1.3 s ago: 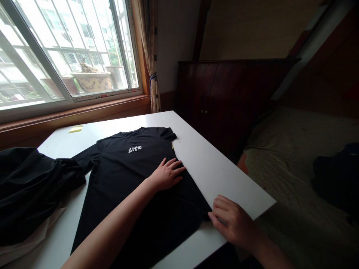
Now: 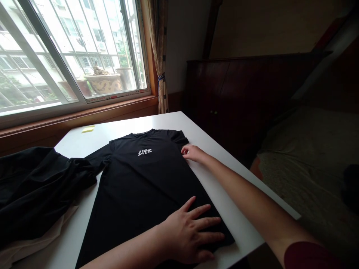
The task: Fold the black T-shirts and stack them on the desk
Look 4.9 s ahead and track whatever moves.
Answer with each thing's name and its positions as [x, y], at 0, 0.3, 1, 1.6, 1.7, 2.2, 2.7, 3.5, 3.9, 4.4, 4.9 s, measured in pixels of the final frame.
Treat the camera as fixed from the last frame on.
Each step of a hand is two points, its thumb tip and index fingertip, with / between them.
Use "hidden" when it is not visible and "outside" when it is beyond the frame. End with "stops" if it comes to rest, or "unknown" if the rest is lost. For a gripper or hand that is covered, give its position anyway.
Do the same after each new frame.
left hand: [216, 262]/[226, 239] outside/[226, 245] outside/[227, 252] outside/[227, 252] outside/[227, 252] outside/[227, 252] outside/[226, 252] [213, 258]/[214, 255] [212, 261]/[213, 255] [212, 262]/[213, 256] [213, 259]/[215, 257]
right hand: [184, 156]/[182, 155] [188, 156]/[185, 157] [186, 161]/[185, 161] [185, 157]/[183, 158] [186, 158]/[184, 159] [187, 162]/[185, 163] [190, 162]/[189, 165] [194, 163]/[188, 166] [187, 155]/[185, 156] [188, 159]/[186, 158] [190, 156]/[188, 156]

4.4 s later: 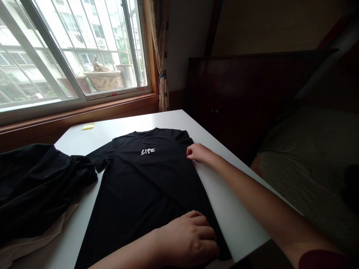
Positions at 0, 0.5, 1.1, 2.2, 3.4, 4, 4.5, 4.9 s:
black T-shirt with white LIFE print: [150, 182] [151, 182] [152, 182] [154, 182] [150, 170] stops
left hand: [215, 260]/[215, 255] [216, 257]/[218, 256] [215, 243]/[218, 215] [144, 215]/[154, 197] [105, 212]/[106, 191] [90, 249]/[95, 230] [86, 243]/[88, 227] [64, 251]/[65, 229]
right hand: [189, 157]/[188, 157] [192, 155]/[190, 154] [193, 150]/[189, 150] [183, 162]/[176, 155] [171, 159]/[171, 150] stops

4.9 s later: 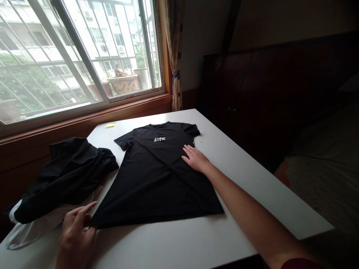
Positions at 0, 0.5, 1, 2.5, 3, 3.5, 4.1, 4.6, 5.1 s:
black T-shirt with white LIFE print: [161, 166] [161, 165] [160, 167] [159, 174] [159, 174] [163, 181] [165, 183] stops
left hand: [94, 219]/[95, 203] [106, 212]/[97, 198] [90, 236]/[96, 211] [103, 233]/[109, 222] [184, 186]/[185, 170] [189, 209]/[190, 186] [147, 170]/[148, 161] [147, 171]/[147, 161] [150, 169]/[150, 159]
right hand: [182, 157]/[183, 148] [183, 157]/[184, 148] [184, 158]/[186, 148] [228, 228]/[208, 194] [229, 221]/[214, 199] [230, 209]/[229, 214] [201, 152]/[198, 152] [202, 153]/[199, 151] [202, 149]/[197, 147]

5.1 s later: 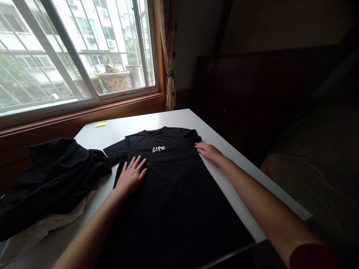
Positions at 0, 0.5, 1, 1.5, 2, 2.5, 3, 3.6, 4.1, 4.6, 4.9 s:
black T-shirt with white LIFE print: [163, 182] [163, 182] [164, 184] [174, 195] [176, 196] [177, 205] [178, 205] [176, 203] [179, 206] [180, 217] [180, 217]
right hand: [198, 148]/[193, 147] [195, 158]/[192, 150] [198, 160]/[194, 151] [216, 170]/[210, 160] [185, 166]/[183, 155] [192, 183]/[187, 168] [198, 186]/[192, 170] [177, 149]/[180, 142] [186, 153]/[187, 146] [189, 163]/[189, 154] [186, 158]/[187, 149]

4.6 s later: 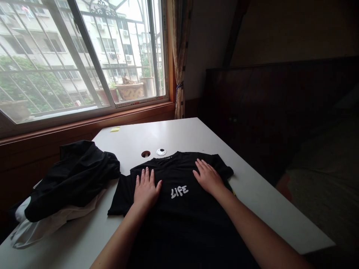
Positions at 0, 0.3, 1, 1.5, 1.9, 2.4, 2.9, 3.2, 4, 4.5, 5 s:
black T-shirt with white LIFE print: [183, 226] [183, 226] [184, 215] [187, 212] [187, 211] [187, 211] [186, 211] [183, 211] [185, 213] stops
left hand: [161, 181]/[153, 171] [164, 172]/[154, 164] [165, 163]/[157, 156] [159, 161]/[154, 154] [141, 162]/[138, 157] [128, 176]/[124, 165] [127, 167]/[124, 160] [127, 161]/[122, 151] [134, 204]/[138, 185] [138, 202]/[143, 198] [136, 202]/[143, 198]
right hand: [195, 171]/[196, 162] [191, 166]/[194, 157] [187, 156]/[191, 149] [197, 155]/[199, 148] unknown

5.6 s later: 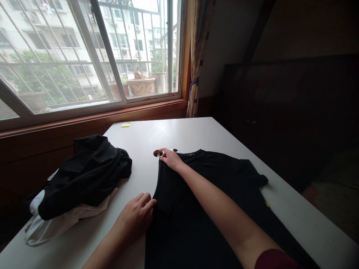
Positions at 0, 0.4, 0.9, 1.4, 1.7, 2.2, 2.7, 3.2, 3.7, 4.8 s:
black T-shirt with white LIFE print: [204, 223] [203, 224] [203, 224] [203, 224] [203, 226] [205, 227] [206, 230] [190, 237] [181, 236] [182, 230]
left hand: [149, 209]/[156, 206] [164, 219]/[170, 200] [162, 216]/[169, 209] [160, 219]/[169, 215] [159, 218]/[168, 214] [157, 214]/[168, 210] [181, 173]/[173, 163] [161, 183]/[155, 170] [155, 183]/[148, 169] [165, 170]/[157, 160]
right hand: [162, 159]/[158, 152] [164, 158]/[159, 156] [161, 175]/[155, 167] [161, 164]/[158, 155] [161, 175]/[157, 165] [203, 169]/[200, 158] [221, 172]/[218, 163] [191, 199]/[190, 182] [215, 170]/[215, 161] [231, 169]/[230, 161]

